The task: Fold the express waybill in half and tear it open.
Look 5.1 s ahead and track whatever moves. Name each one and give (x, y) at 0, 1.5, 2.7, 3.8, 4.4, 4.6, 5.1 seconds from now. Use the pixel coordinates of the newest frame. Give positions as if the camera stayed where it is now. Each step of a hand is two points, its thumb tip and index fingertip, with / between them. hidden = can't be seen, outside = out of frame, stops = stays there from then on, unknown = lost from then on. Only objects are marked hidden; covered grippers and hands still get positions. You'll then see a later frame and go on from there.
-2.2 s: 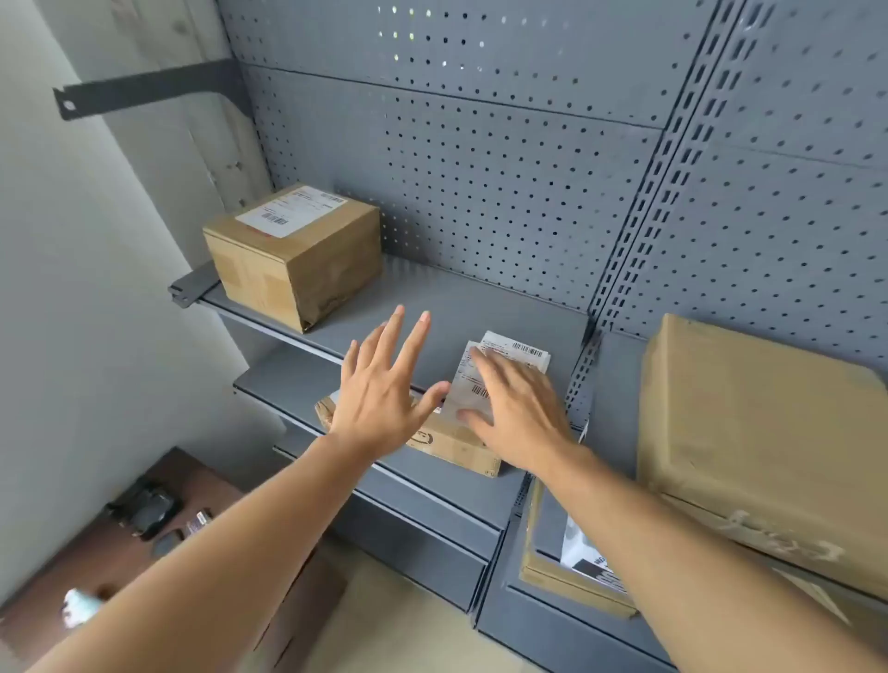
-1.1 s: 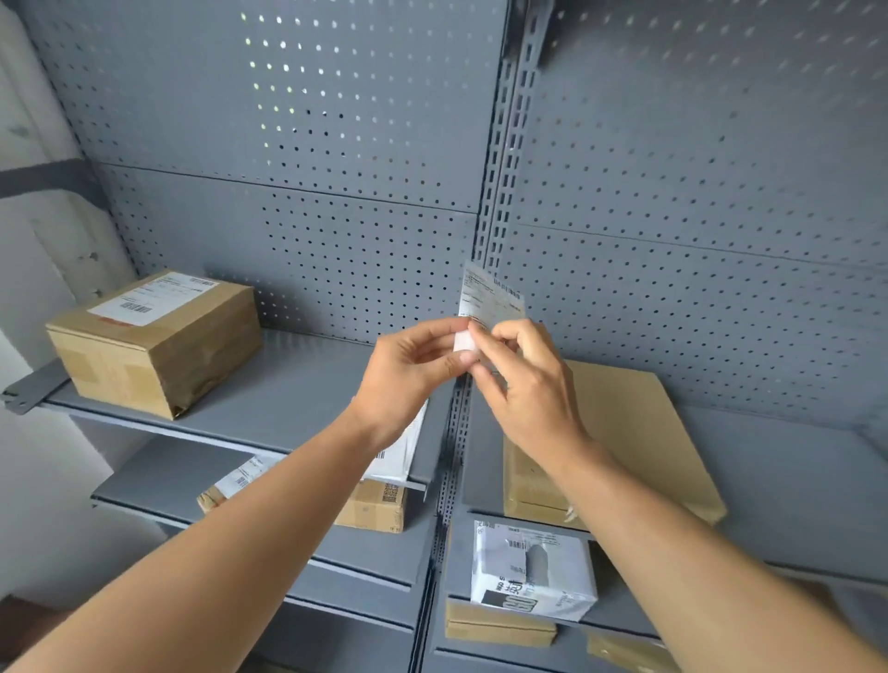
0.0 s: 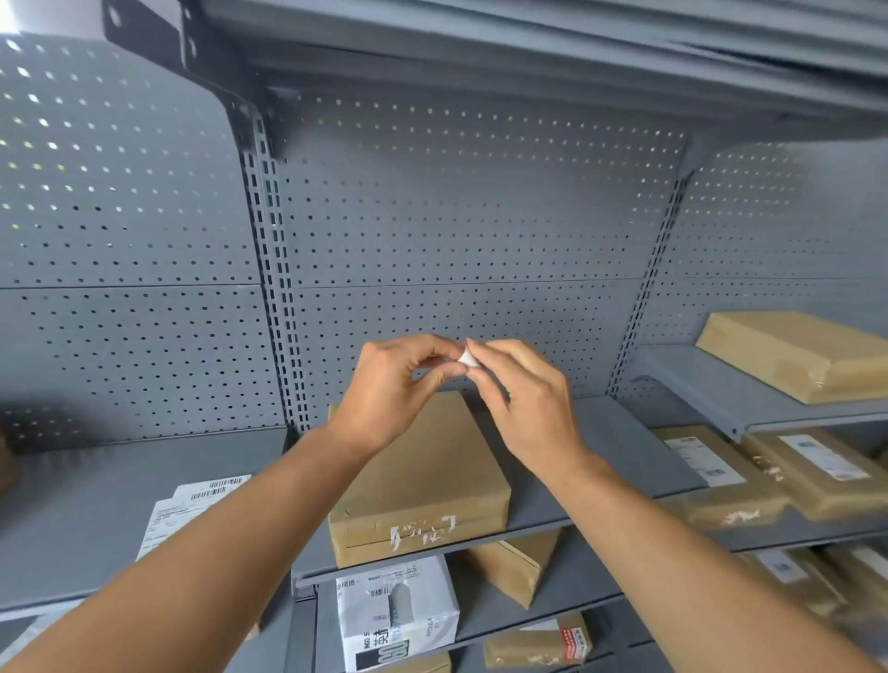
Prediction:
white printed express waybill: (469, 358) (468, 325) (476, 343) (436, 335) (430, 329) (434, 320) (460, 360)
left hand: (462, 366)/(461, 352) (446, 373)/(446, 372) (446, 378)/(437, 390) (430, 376)/(434, 372) (435, 390)/(435, 380) (435, 383)/(433, 375) (409, 384)/(416, 383)
right hand: (480, 364)/(477, 339) (459, 373)/(454, 359) (467, 378)/(463, 380) (447, 384)/(451, 389) (447, 387)/(443, 384) (451, 385)/(447, 379) (478, 392)/(474, 382)

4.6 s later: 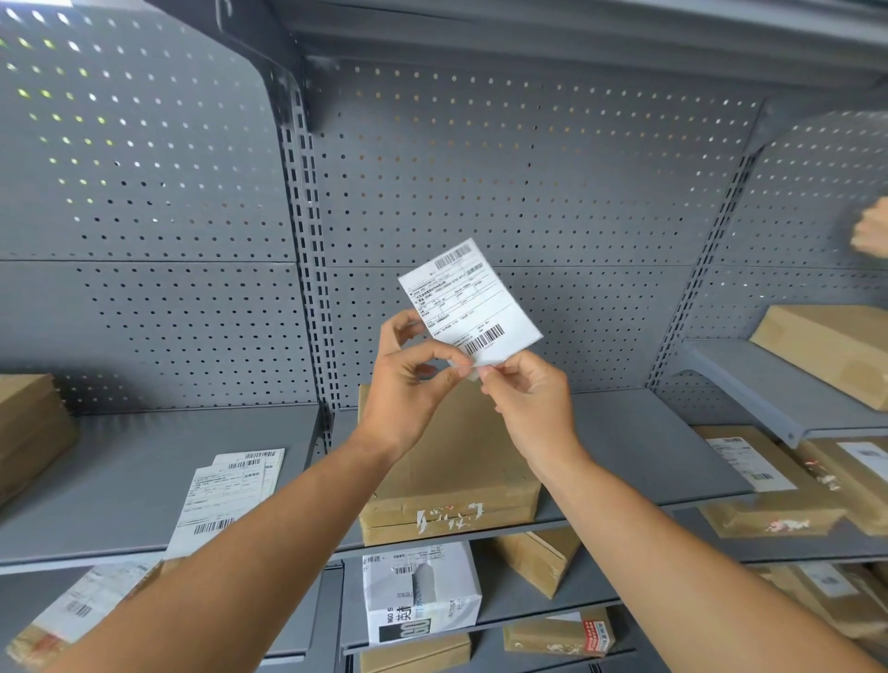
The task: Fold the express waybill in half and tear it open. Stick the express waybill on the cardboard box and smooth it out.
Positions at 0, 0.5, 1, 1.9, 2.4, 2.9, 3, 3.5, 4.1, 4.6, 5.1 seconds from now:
white printed express waybill: (469, 304) (495, 346) (481, 364) (463, 363) (455, 378) (446, 358) (434, 339) (399, 340) (419, 382) (409, 406) (415, 419)
blank white backing paper: hidden hidden (541, 373) (618, 385) (594, 422) (566, 414) stops
left hand: (468, 369)/(467, 361) (441, 369)/(448, 368) (413, 373)/(420, 370) (401, 374)/(409, 371) (399, 393)/(405, 388) (403, 381)/(407, 373) (394, 365)/(396, 356) (335, 374)/(355, 343) (385, 387)/(368, 368) (383, 397)/(362, 374) (389, 413)/(375, 400)
right hand: (484, 372)/(480, 366) (512, 380)/(508, 370) (553, 373)/(550, 363) (653, 402)/(653, 403) (609, 451)/(610, 461) (566, 398)/(555, 383) (526, 370)/(515, 366) (429, 338)/(427, 342) (448, 374)/(444, 377) (433, 392)/(433, 394) (434, 411)/(443, 392)

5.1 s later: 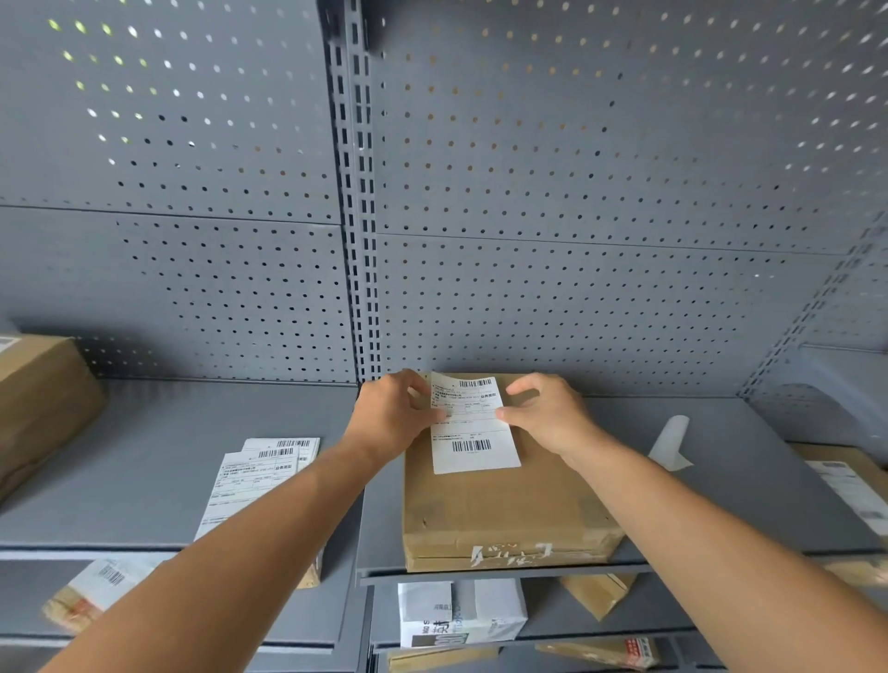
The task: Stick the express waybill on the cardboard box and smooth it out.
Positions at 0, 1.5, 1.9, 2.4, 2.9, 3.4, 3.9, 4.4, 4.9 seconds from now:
left hand: (441, 415)/(426, 398) (434, 413)/(427, 379) (427, 414)/(428, 404) (473, 452)/(438, 401) (423, 452)/(425, 410) (453, 454)/(430, 408) (447, 437)/(424, 394) (434, 439)/(433, 404) (461, 433)/(431, 398)
right hand: (494, 416)/(505, 393) (488, 422)/(502, 389) (490, 420)/(500, 387) (474, 453)/(496, 402) (497, 447)/(515, 404) (479, 452)/(507, 404) (479, 437)/(511, 390) (502, 427)/(507, 390) (478, 431)/(504, 394)

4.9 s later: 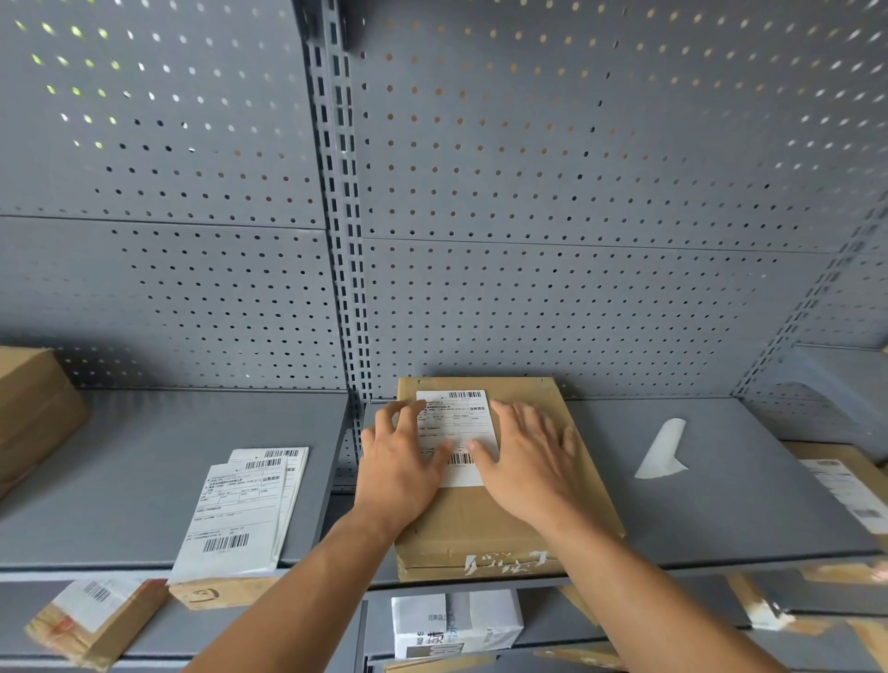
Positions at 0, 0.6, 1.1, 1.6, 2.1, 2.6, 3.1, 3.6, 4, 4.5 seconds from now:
left hand: (452, 441)/(421, 406) (442, 421)/(415, 380) (431, 420)/(419, 385) (436, 420)/(419, 381) (451, 382)/(414, 347) (414, 390)/(422, 364) (438, 392)/(425, 369) (398, 408)/(425, 372) (440, 381)/(447, 351) (613, 404)/(612, 361)
right hand: (469, 439)/(495, 400) (463, 420)/(499, 377) (491, 415)/(504, 378) (489, 413)/(506, 377) (458, 387)/(497, 358) (490, 388)/(501, 364) (462, 387)/(498, 364) (505, 388)/(507, 361) (521, 382)/(529, 349) (632, 429)/(656, 395)

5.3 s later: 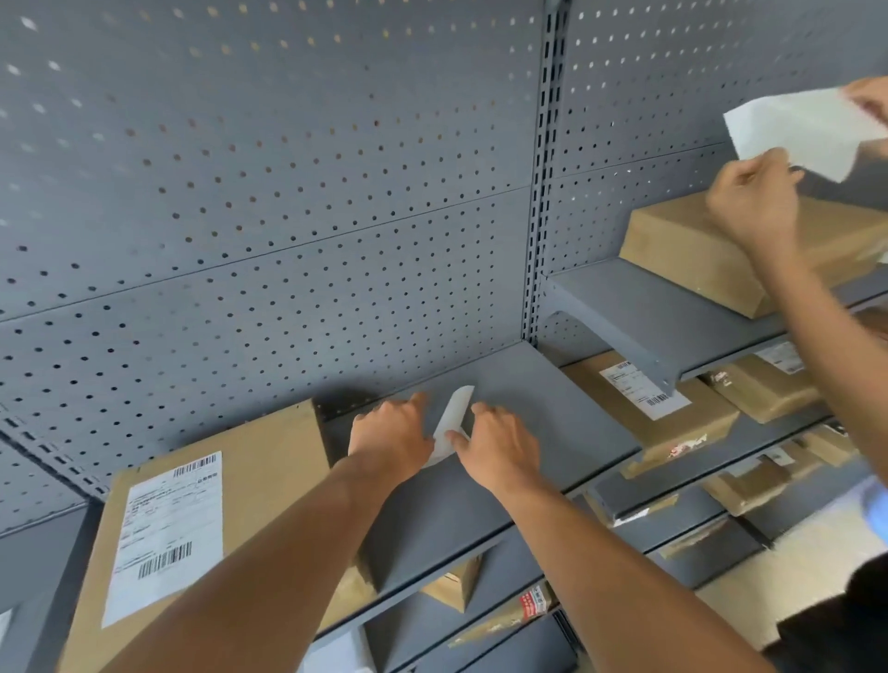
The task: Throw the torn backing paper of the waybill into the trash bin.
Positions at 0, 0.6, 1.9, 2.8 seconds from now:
blank white backing paper: (450, 423) (447, 421) (523, 468) outside
left hand: (430, 434)/(420, 404) (415, 435)/(415, 393) (450, 511)/(457, 444) outside
right hand: (449, 430)/(477, 418) (465, 421)/(466, 407) (519, 493)/(545, 478) outside

